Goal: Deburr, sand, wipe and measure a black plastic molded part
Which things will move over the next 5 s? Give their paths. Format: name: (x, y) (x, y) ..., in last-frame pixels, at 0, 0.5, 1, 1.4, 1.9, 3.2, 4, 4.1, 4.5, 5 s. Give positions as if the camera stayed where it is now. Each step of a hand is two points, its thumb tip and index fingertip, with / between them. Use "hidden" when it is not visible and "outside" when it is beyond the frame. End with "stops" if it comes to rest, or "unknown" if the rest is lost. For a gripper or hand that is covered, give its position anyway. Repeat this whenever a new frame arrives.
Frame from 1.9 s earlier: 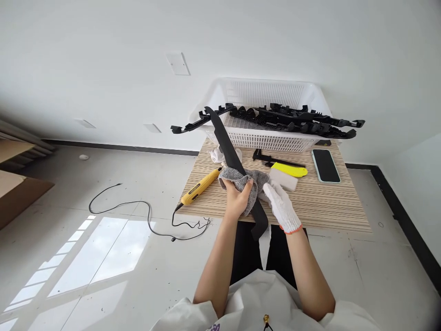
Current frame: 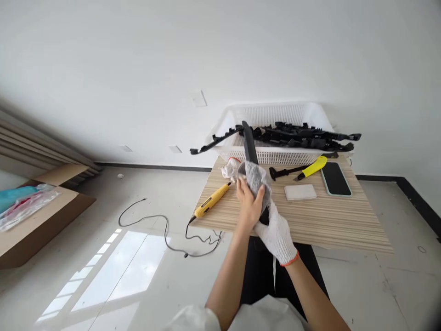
long black plastic molded part: (254, 171) (254, 171) (251, 176) (255, 180) (251, 178) (253, 180) (257, 187) (256, 184) (269, 183) (243, 158)
grey cloth: (256, 178) (258, 181) (223, 176) (246, 140) (238, 128) (252, 174) (252, 175) (247, 177) (270, 203) (251, 197)
left hand: (262, 184)/(247, 174) (256, 178)/(260, 185) (197, 173)/(213, 163) (256, 151)/(248, 136) (247, 137)/(237, 126) (264, 193)/(267, 184) (257, 185)/(255, 167) (257, 185)/(255, 169) (270, 206)/(272, 202) (253, 196)/(255, 195)
right hand: (254, 219)/(264, 196) (255, 217)/(263, 199) (255, 221)/(266, 195) (259, 220)/(262, 202) (258, 222)/(258, 203) (256, 222)/(263, 202) (265, 238)/(266, 214) (269, 239)/(265, 218) (268, 235)/(275, 213) (253, 245)/(257, 220)

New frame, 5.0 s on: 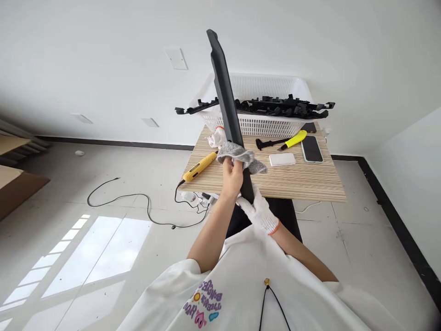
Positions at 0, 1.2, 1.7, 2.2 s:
long black plastic molded part: (232, 121) (259, 130) (260, 126) (263, 129)
grey cloth: (240, 156) (247, 152) (248, 152) (251, 150)
left hand: (242, 154)/(243, 156) (255, 156)/(248, 166) (317, 174)/(319, 158) (319, 158)/(304, 145)
right hand: (241, 199)/(245, 180) (250, 163)/(260, 151) (254, 158)/(252, 157) (258, 154)/(255, 155)

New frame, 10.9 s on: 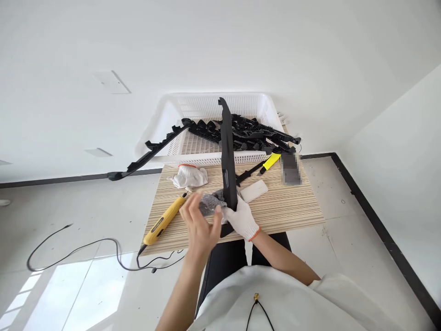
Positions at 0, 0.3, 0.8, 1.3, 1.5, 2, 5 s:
long black plastic molded part: (228, 164) (227, 168) (222, 165) (226, 169) (223, 169) (221, 173) (224, 173)
grey cloth: (212, 202) (205, 206) (206, 183) (199, 146) (204, 138) (216, 110) hidden
left hand: (223, 208)/(208, 189) (192, 200)/(200, 189) (233, 189)/(213, 172) (227, 159)/(226, 142) (226, 149)/(231, 136) (229, 118)/(230, 111) unknown
right hand: (219, 205)/(220, 196) (222, 208)/(224, 201) (221, 210)/(223, 199) (222, 216)/(223, 209) (221, 217)/(223, 209) (221, 216)/(225, 210) (221, 212)/(224, 206)

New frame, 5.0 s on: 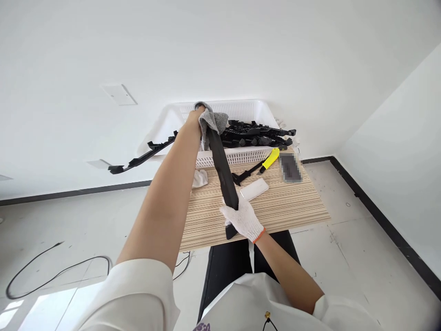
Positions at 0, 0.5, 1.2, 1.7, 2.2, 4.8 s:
grey cloth: hidden hidden (220, 128) (217, 127) (220, 175) hidden

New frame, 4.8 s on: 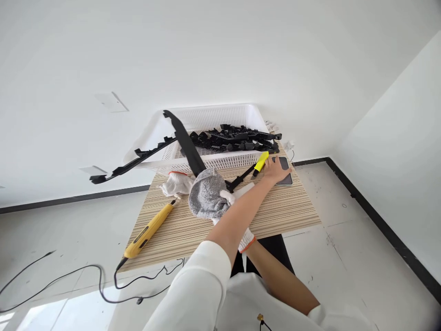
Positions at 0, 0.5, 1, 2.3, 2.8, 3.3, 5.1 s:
long black plastic molded part: hidden hidden hidden (200, 173) (197, 167) (192, 159) (229, 168)
grey cloth: hidden hidden hidden (181, 120) (133, 76) hidden hidden
left hand: (292, 169)/(276, 157) (290, 164)/(281, 156) (225, 185)/(221, 161) (160, 97)/(169, 109) outside/(31, 23) unknown

